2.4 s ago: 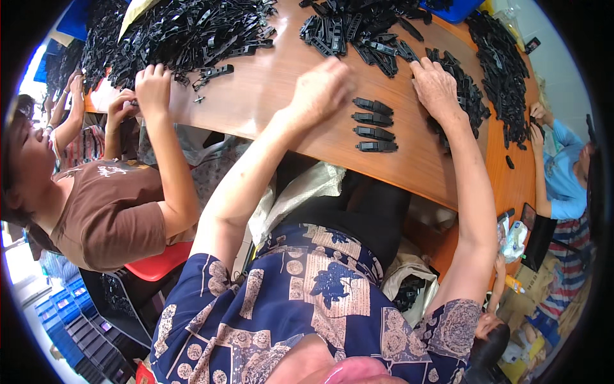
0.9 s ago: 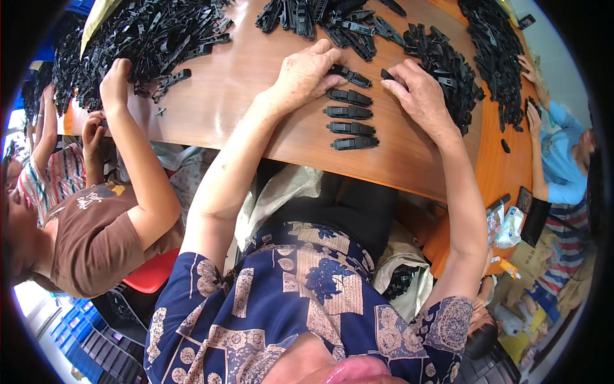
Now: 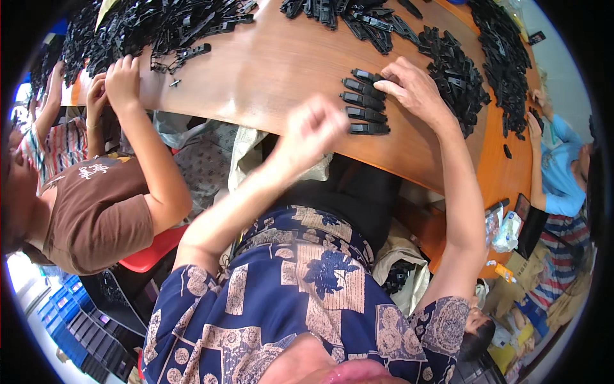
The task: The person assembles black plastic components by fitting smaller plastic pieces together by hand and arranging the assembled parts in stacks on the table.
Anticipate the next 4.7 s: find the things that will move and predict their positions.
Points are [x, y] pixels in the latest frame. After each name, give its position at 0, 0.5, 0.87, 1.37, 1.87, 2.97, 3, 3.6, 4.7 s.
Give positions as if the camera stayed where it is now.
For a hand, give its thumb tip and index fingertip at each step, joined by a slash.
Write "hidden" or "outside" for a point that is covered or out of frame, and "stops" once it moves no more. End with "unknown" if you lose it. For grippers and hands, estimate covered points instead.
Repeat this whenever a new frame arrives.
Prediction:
black plastic clip assembly: [367, 129] [323, 141] hidden hidden hidden hidden hidden hidden hidden
black plastic clip assembly: [366, 114] [322, 130] hidden hidden hidden hidden hidden hidden hidden
black plastic clip assembly: [363, 101] [322, 118] hidden hidden hidden hidden hidden hidden hidden
black plastic clip assembly: [364, 89] [328, 108] hidden hidden hidden hidden hidden hidden hidden
bunch of black plastic clip bodies: [372, 30] [372, 30] [372, 30] [372, 30] [384, 40] [353, 58] [354, 57] [362, 60] [351, 53]
left hand: [344, 122]/[340, 121] [336, 143]/[348, 144] [271, 163]/[292, 165] [325, 133]/[326, 124] [401, 41]/[400, 27] [393, 67]/[384, 65] [394, 67]/[386, 65] [400, 72]/[392, 69] [394, 63]/[386, 64]
right hand: [378, 84]/[387, 79] [332, 115]/[335, 102] [276, 158]/[273, 147] [365, 134]/[366, 128] [371, 132]/[373, 128] [445, 98]/[450, 92] [447, 98]/[452, 93] [470, 85]/[476, 81] [397, 109]/[402, 101]

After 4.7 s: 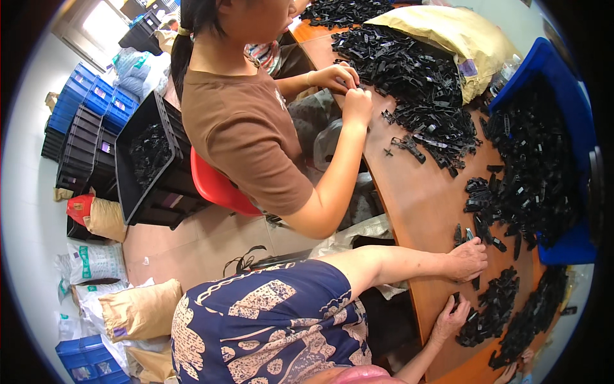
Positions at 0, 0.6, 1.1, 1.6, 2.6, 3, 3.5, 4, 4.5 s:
bunch of black plastic clip bodies: [468, 246] [467, 246] [467, 246] [468, 243] [475, 268] stops
black plastic clip body: hidden hidden hidden hidden [458, 248] [440, 301] stops
small black plastic cap: [456, 299] [456, 299] [457, 296] [457, 300] [461, 297] [451, 313] [443, 307] stops
left hand: [479, 272]/[475, 268] [477, 274]/[475, 269] [478, 272]/[475, 267] [473, 274]/[474, 267] [442, 238]/[453, 232] [425, 285]/[432, 282] [420, 287]/[429, 282] [429, 281]/[436, 279] [441, 275]/[450, 274]
right hand: [453, 297]/[459, 295] [452, 298]/[458, 298] [453, 295]/[460, 295] [454, 297]/[461, 294] [450, 292]/[457, 294] [439, 311]/[444, 312] [429, 308]/[436, 309] [450, 299]/[459, 300] [464, 304]/[468, 300]

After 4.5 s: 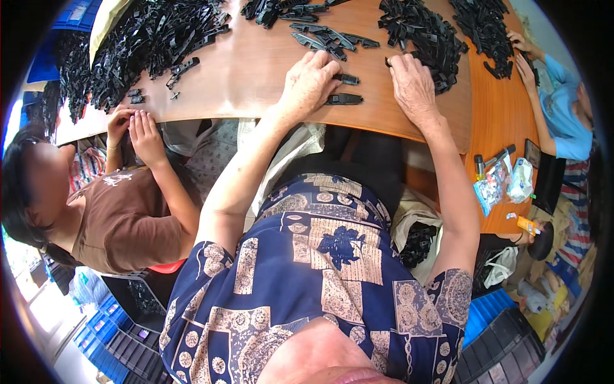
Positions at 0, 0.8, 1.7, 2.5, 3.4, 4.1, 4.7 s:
small black plastic cap: [389, 62] [387, 80] [363, 88] stops
black plastic clip body: hidden hidden hidden [367, 69] [360, 71] [357, 80] [357, 80]
small black plastic cap: hidden hidden hidden [391, 73] [373, 74] [371, 84] [371, 84]
black plastic clip body: hidden hidden hidden hidden hidden [329, 36] [349, 61]
left hand: [335, 82]/[338, 71] [337, 91]/[335, 80] [327, 83]/[327, 69] [357, 70]/[358, 60] [350, 77]/[354, 69] [328, 42]/[331, 31] [339, 63]/[360, 52]
right hand: [395, 69]/[393, 62] [389, 89]/[395, 85] [385, 68]/[393, 57] [386, 76]/[387, 72] [367, 82]/[377, 77] [420, 72]/[420, 65] [404, 64]/[409, 62]

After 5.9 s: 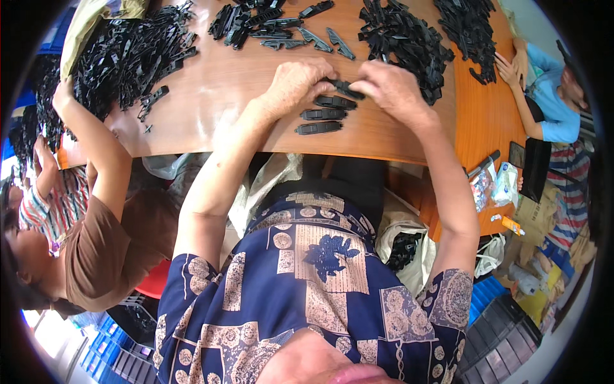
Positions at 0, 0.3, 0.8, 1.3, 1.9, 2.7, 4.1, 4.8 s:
black plastic clip body: [316, 40] [318, 41] [350, 72] [350, 76] stops
black plastic clip body: [341, 43] [341, 43] [341, 43] [341, 43] [341, 43] [355, 65] [343, 61] [344, 64]
small black plastic cap: hidden hidden hidden hidden hidden [375, 46] [354, 64] hidden
left hand: [331, 86]/[332, 76] [312, 48]/[316, 33] [340, 73]/[346, 59] [334, 74]/[338, 62] [335, 77]/[338, 69] [343, 65]/[345, 53] [335, 67]/[341, 57] [286, 116]/[275, 126]
right hand: [360, 80]/[369, 73] [402, 67]/[399, 60] [366, 76]/[368, 69] [378, 87]/[384, 79] [357, 83]/[368, 82] [375, 55]/[377, 43] [353, 69]/[358, 62] [379, 59]/[381, 60]

